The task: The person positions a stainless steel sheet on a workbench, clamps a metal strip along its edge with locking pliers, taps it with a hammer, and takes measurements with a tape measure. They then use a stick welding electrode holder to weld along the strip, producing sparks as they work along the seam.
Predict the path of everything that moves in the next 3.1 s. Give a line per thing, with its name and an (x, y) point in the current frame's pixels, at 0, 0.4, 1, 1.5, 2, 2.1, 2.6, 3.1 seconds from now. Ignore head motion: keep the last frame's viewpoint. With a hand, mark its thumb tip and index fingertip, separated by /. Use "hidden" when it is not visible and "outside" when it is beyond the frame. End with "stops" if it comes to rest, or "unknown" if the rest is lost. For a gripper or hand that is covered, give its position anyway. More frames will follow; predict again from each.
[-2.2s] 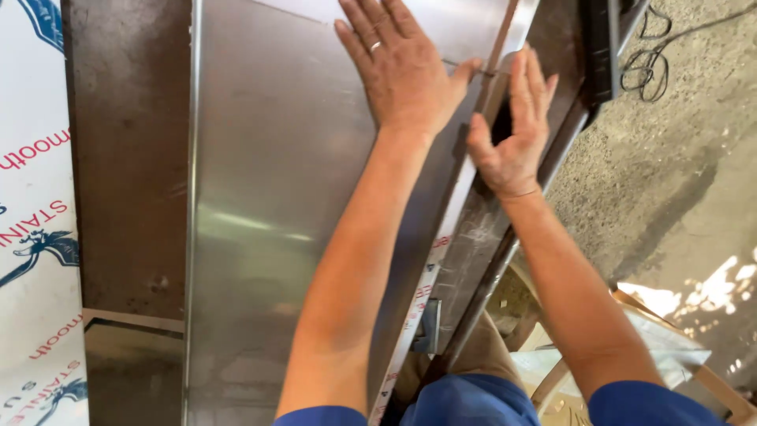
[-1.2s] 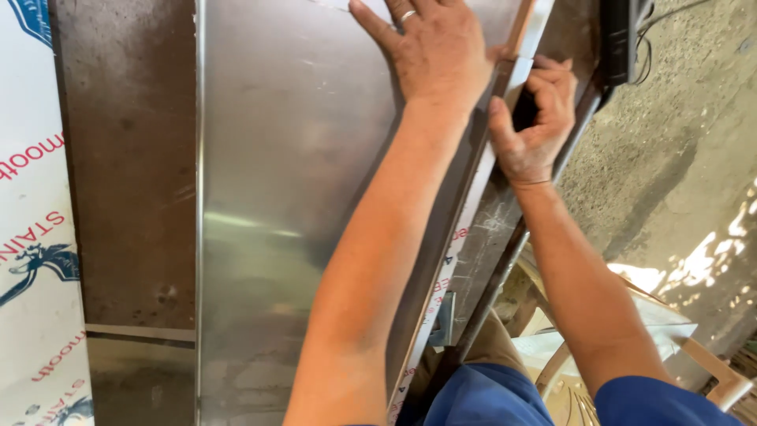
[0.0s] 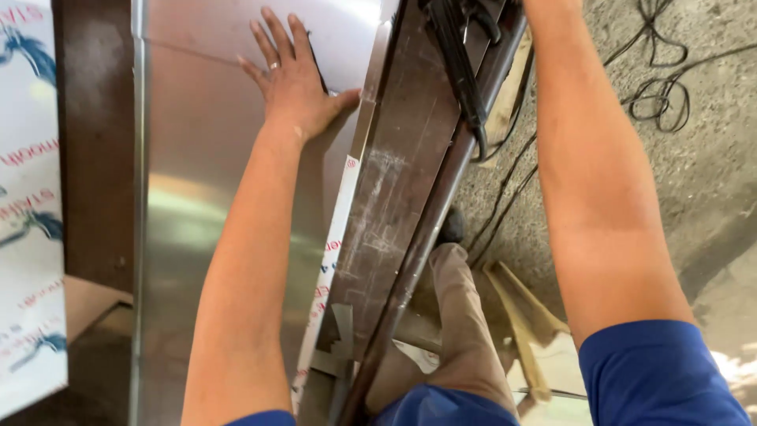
steel channel holding locking pliers and a blue rag: hidden hidden outside outside outside (296, 2) (306, 35) (328, 55)
right hand: outside/(528, 2) outside (368, 99)/(384, 109) (365, 96)/(384, 107) (364, 98)/(383, 108) (365, 98)/(383, 109) (367, 94)/(386, 107) (349, 175)/(376, 132)

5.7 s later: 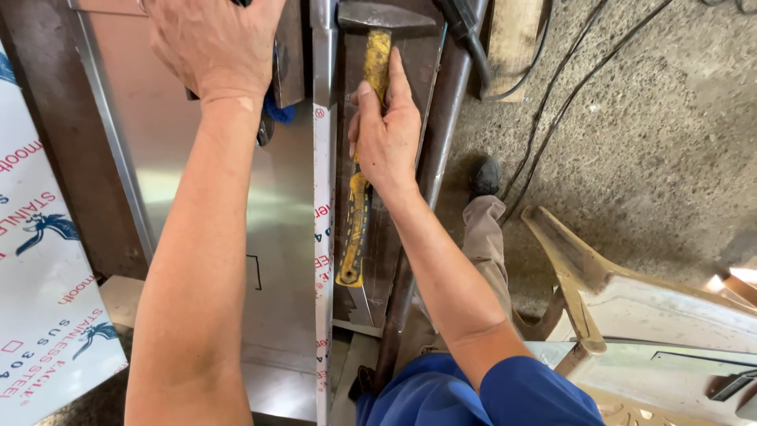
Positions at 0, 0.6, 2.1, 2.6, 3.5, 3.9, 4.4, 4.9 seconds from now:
yellow-handled hammer: (364, 140) (377, 215) (369, 217) stops
right hand: (362, 87)/(392, 45) (377, 151)/(389, 112) (350, 22)/(359, 13) (359, 94)/(356, 87) (342, 107)/(343, 101) (343, 109)/(341, 96) (336, 55)/(334, 21) (327, 128)/(348, 42)

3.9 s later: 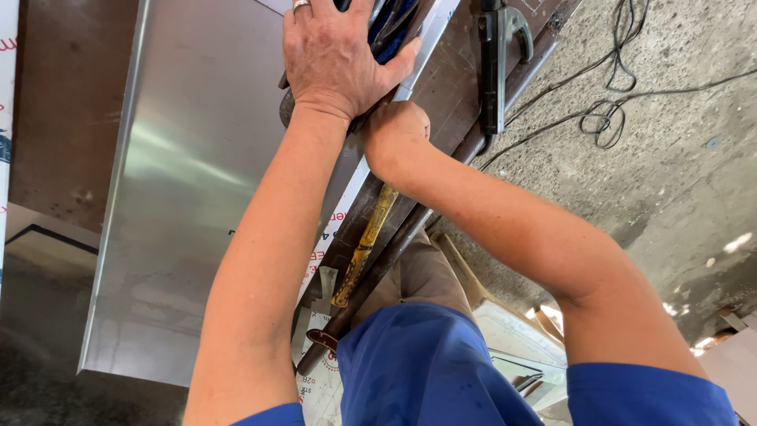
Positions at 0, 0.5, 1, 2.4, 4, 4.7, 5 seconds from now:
left hand: (408, 45)/outside (408, 41)/outside (400, 47)/outside (401, 42)/outside (417, 115)/(409, 88) (393, 105)/(406, 76) (396, 109)/(409, 81)
right hand: (387, 146)/(383, 132) (419, 122)/(424, 96) (380, 161)/(414, 103) unknown

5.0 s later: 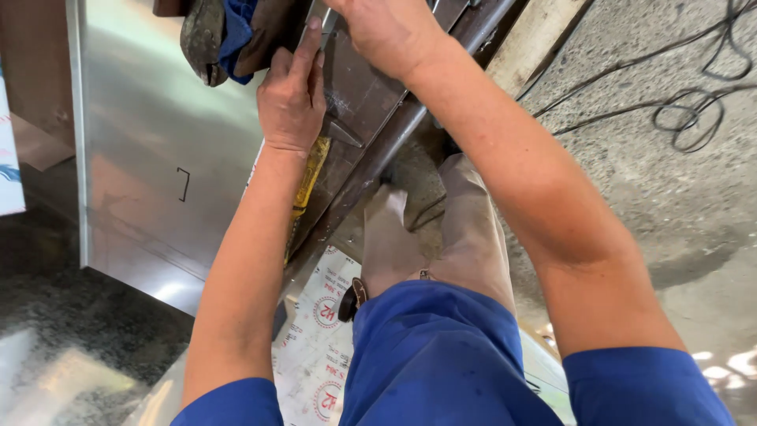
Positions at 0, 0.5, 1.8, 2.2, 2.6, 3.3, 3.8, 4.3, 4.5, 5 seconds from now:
left hand: (318, 60)/(317, 25) (311, 62)/(313, 54) (314, 58)/(310, 24) (311, 61)/(307, 24) (321, 69)/(320, 50) (320, 63)/(328, 46) (308, 62)/(321, 25) (309, 60)/(318, 25) (310, 58)/(322, 30) (307, 56)/(317, 18)
right hand: (354, 25)/(326, 4) (343, 161)/(346, 152) (338, 70)/(326, 40) (336, 16)/(339, 17) (344, 36)/(347, 38) (352, 28)/(356, 40) outside outside outside outside/(338, 0)

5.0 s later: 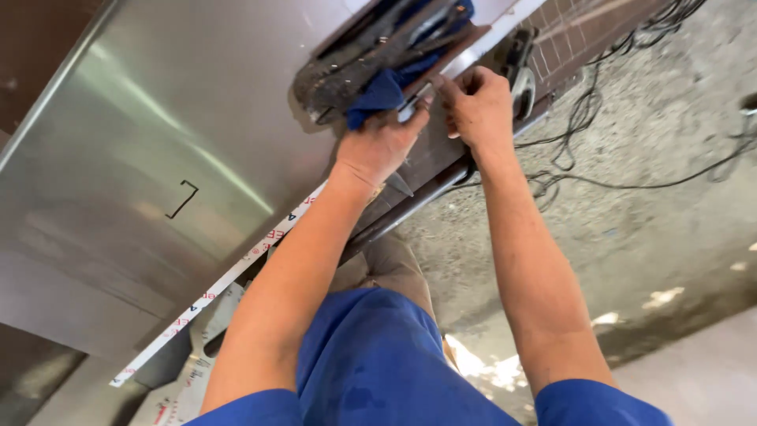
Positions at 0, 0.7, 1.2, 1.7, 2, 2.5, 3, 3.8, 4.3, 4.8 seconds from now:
yellow-handled hammer: (376, 193) (376, 193) (376, 193) (339, 236) (378, 230) (390, 186) (375, 201) (338, 239) stops
black welding electrode holder: (518, 80) (518, 80) (518, 80) (518, 80) (518, 80) (518, 80) (518, 80) (479, 205) (455, 279) (428, 250)
thin welding rod: (580, 20) hidden hidden hidden hidden hidden hidden hidden (509, 236) (477, 204)
right hand: (441, 83)/(455, 99) (412, 170)/(421, 129) (406, 155)/(423, 111) (347, 222)/(363, 236) (393, 212)/(398, 228) (411, 167)/(418, 179) (400, 183)/(407, 195) unknown

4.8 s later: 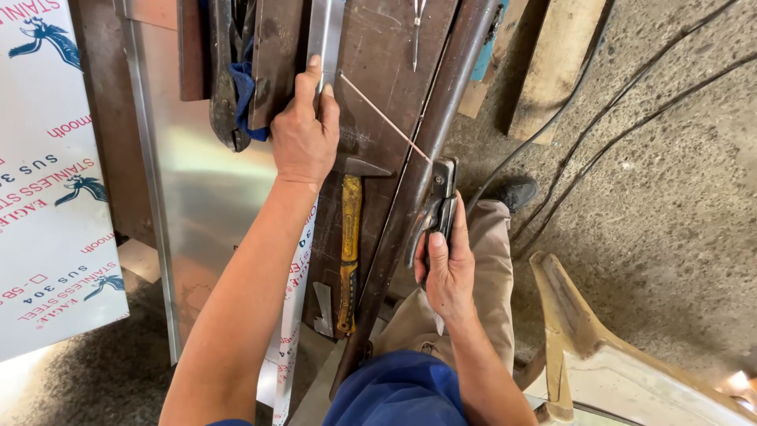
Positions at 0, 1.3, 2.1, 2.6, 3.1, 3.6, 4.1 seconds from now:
black welding electrode holder: (438, 219) (435, 213) (435, 210) (422, 215) (437, 200) (431, 210) (618, 240)
thin welding rod: (387, 118) (384, 117) (388, 121) (375, 120) (384, 114) (373, 116) (399, 91)
left hand: (328, 89)/(315, 60) (328, 89)/(317, 60) (328, 89)/(317, 60) (327, 90)/(316, 61) (330, 94)/(320, 65) (321, 104)/(313, 70) (318, 89)/(313, 53)
right hand: (438, 235)/(460, 196) (435, 227)/(454, 191) (436, 226)/(453, 190) (423, 231)/(448, 193) (444, 218)/(472, 171) (451, 231)/(477, 185) (599, 272)/(606, 224)

